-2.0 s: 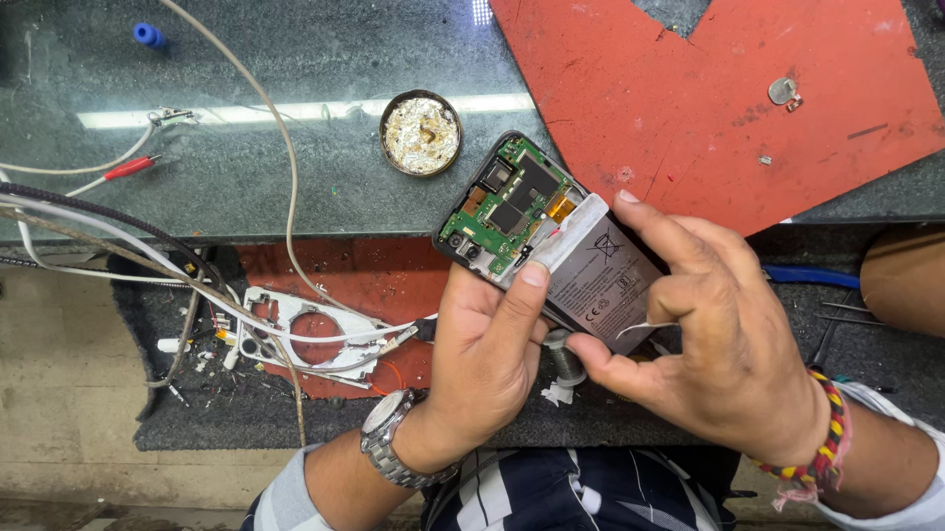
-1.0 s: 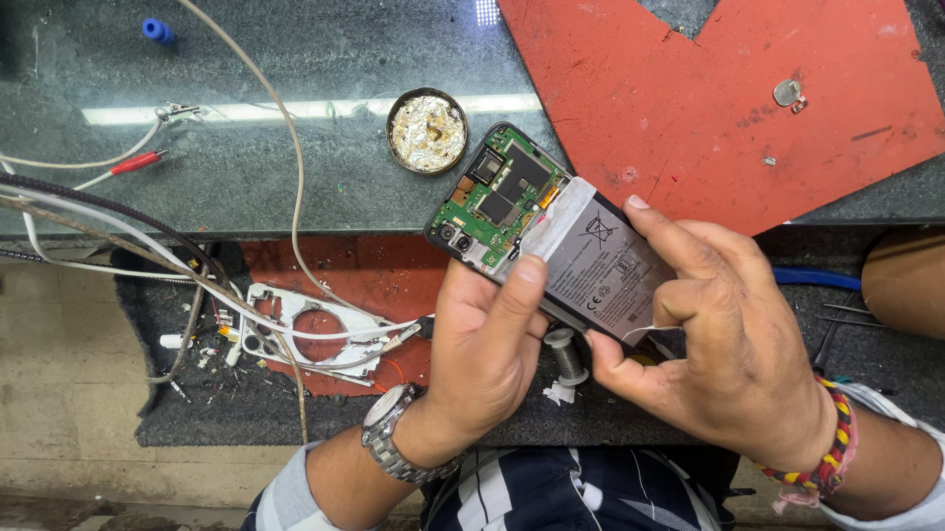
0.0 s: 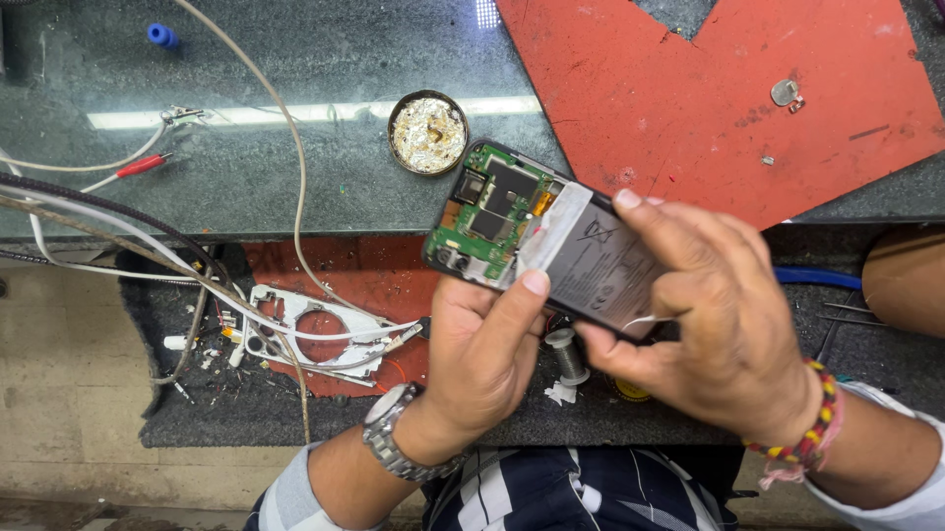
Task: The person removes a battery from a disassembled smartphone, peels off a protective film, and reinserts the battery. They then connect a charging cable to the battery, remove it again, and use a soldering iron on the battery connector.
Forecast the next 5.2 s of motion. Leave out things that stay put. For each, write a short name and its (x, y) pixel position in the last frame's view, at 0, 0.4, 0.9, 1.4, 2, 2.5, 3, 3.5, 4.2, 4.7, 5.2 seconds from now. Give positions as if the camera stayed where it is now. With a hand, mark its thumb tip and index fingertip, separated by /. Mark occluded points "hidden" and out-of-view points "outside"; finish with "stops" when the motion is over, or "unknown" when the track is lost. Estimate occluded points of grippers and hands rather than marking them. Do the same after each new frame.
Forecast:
disassembled smartphone: (549, 242) (623, 188) (645, 177) (658, 165) (645, 164) stops
flat phone battery: (598, 265) (660, 191) (665, 182) (664, 197) (759, 262) (725, 275) (726, 275) (702, 284) (699, 300) (702, 304) (689, 295)
small white film piece: (641, 322) (726, 235) (720, 241) (716, 252) (879, 262) hidden hidden hidden (834, 458) (847, 465) (840, 437)
left hand: (538, 272)/(551, 217) (531, 218)/(462, 89) (589, 181)/(600, 120) (591, 148)/(615, 92) (595, 192)/(613, 100) (673, 303)/(681, 252) (664, 285)/(674, 236) (649, 274)/(652, 235) (685, 368)/(708, 348) (675, 369)/(701, 340) (664, 326)/(667, 290)
right hand: (581, 324)/(663, 282) (678, 252)/(741, 195) (685, 234)/(733, 203) (693, 228)/(720, 205) (860, 325)/(845, 251) (819, 294)/(744, 264) (817, 291)/(736, 257) (796, 292)/(727, 248) (708, 348)/(777, 392) (698, 356)/(740, 360) (704, 359)/(728, 331)

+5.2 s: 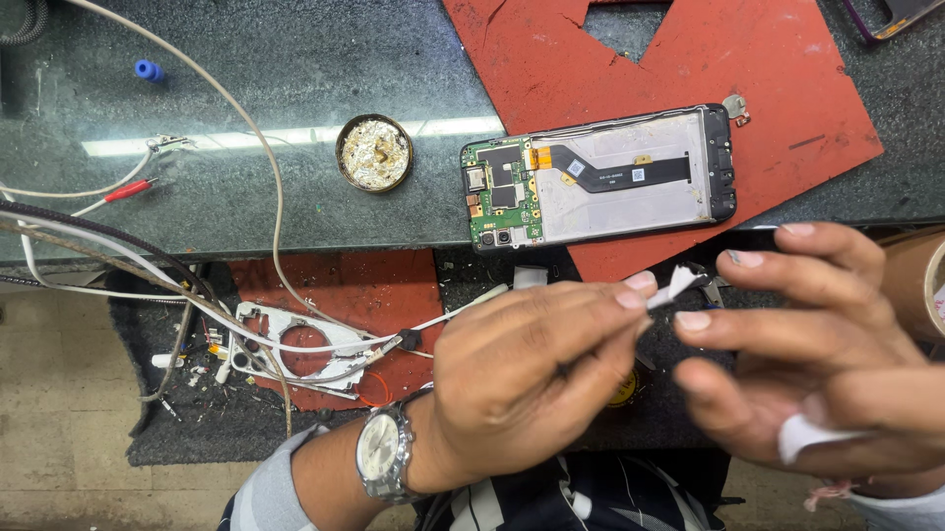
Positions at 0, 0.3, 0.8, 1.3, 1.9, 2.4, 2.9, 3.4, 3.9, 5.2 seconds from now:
disassembled smartphone: (598, 177) (598, 177) (598, 177) (598, 177) (598, 177) (598, 177) (598, 177) (598, 177) (603, 198) (620, 213)
flat phone battery: (650, 299) (652, 299) (647, 301) (646, 293) (660, 296) (657, 298) (635, 279) (709, 241) (712, 215) (699, 235)
small white film piece: (806, 435) (818, 287) (807, 307) (798, 317) (808, 313) (814, 315) (727, 249) (712, 233) (697, 218) (680, 233)
left hand: (630, 330)/(627, 294) (642, 325)/(638, 283) (638, 324)/(625, 270) (630, 319)/(622, 279) (631, 321)/(651, 283) (638, 320)/(640, 282) (580, 250)/(580, 204) (588, 242)/(543, 108) (534, 271)/(544, 118) (571, 278)/(580, 233)
right hand: (677, 364)/(697, 335) (712, 305)/(805, 252) (700, 295)/(788, 256) (691, 315)/(782, 271) (706, 290)/(791, 263) (710, 290)/(798, 272) (688, 323)/(709, 251) (758, 311)/(743, 254) (692, 304)/(723, 203) (691, 309)/(708, 226)

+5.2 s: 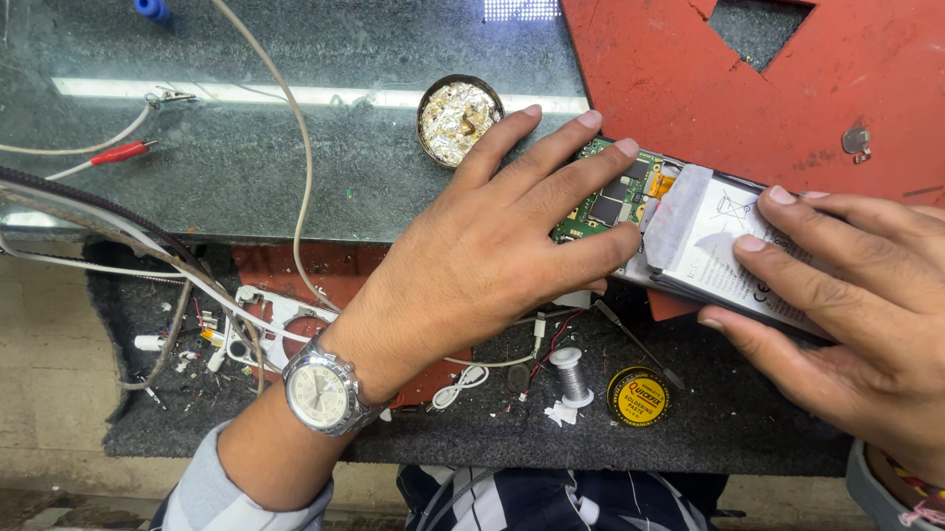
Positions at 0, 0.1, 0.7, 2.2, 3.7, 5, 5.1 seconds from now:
disassembled smartphone: (672, 224) (672, 225) (680, 226) (683, 225) (699, 222) (710, 221) (710, 221)
flat phone battery: (738, 251) (739, 252) (735, 241) (736, 231) (724, 225) (722, 247) (722, 247)
left hand: (601, 285)/(619, 240) (598, 287)/(618, 241) (597, 262)/(610, 235) (603, 261)/(607, 241) (609, 292)/(615, 223) stops
right hand: (718, 326)/(752, 244) (718, 326)/(753, 244) (715, 324)/(747, 243) (714, 309)/(742, 225) (700, 296)/(735, 224) (693, 319)/(728, 242) (697, 320)/(732, 243)

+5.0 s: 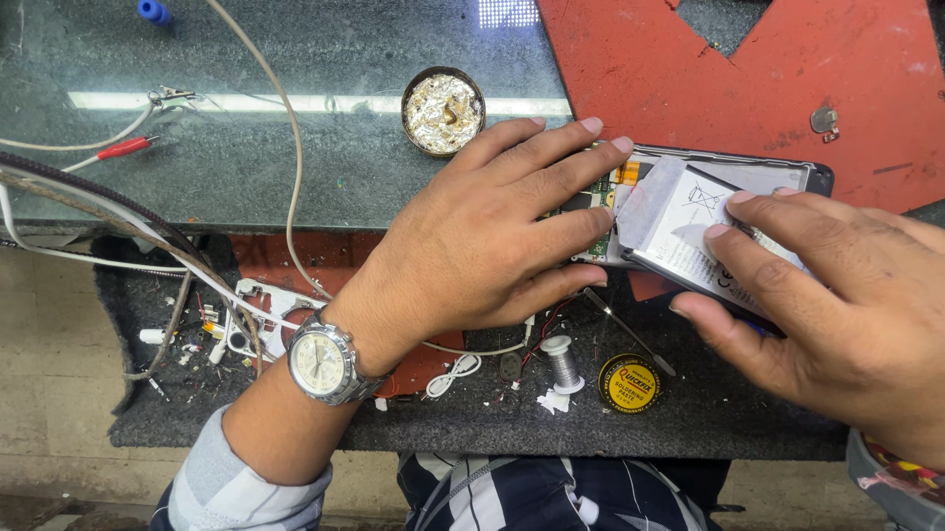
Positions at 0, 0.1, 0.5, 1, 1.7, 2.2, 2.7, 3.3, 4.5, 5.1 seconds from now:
disassembled smartphone: (694, 209) (694, 209) (689, 212) (676, 208) (669, 204) (666, 196) (669, 192) (688, 187) (717, 144) (719, 135)
flat phone battery: (709, 236) (709, 236) (716, 216) (714, 210) (714, 204) (705, 198) (699, 193) (713, 177) (735, 128) (730, 122)
small white film piece: (691, 235) (690, 234) (705, 225) (704, 225) (707, 219) (683, 217) (661, 206) hidden hidden hidden
left hand: (601, 281)/(598, 222) (600, 281)/(597, 222) (600, 281)/(607, 207) (639, 133)/(668, 103) (638, 109)/(669, 77) (604, 123)/(648, 128) (529, 213)/(619, 166) (582, 227)/(606, 192) (634, 168)/(689, 125) (641, 157)/(686, 115)
right hand: (684, 308)/(714, 231) (688, 310)/(718, 231) (702, 295)/(734, 226) (700, 275)/(737, 232) (694, 262)/(732, 213) (691, 268)/(708, 207) (693, 265)/(685, 196) (726, 238)/(719, 175) (749, 132)/(740, 123) (756, 128)/(748, 114)

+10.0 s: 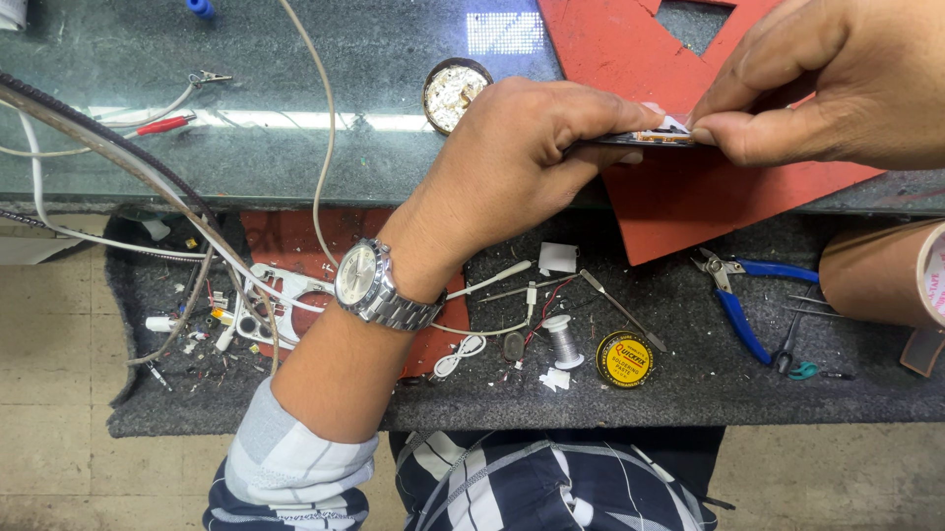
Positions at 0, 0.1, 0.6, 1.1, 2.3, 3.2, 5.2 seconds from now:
left hand: (621, 155)/(655, 113) (622, 156)/(657, 113) (622, 152)/(659, 112) (631, 151)/(624, 107) stops

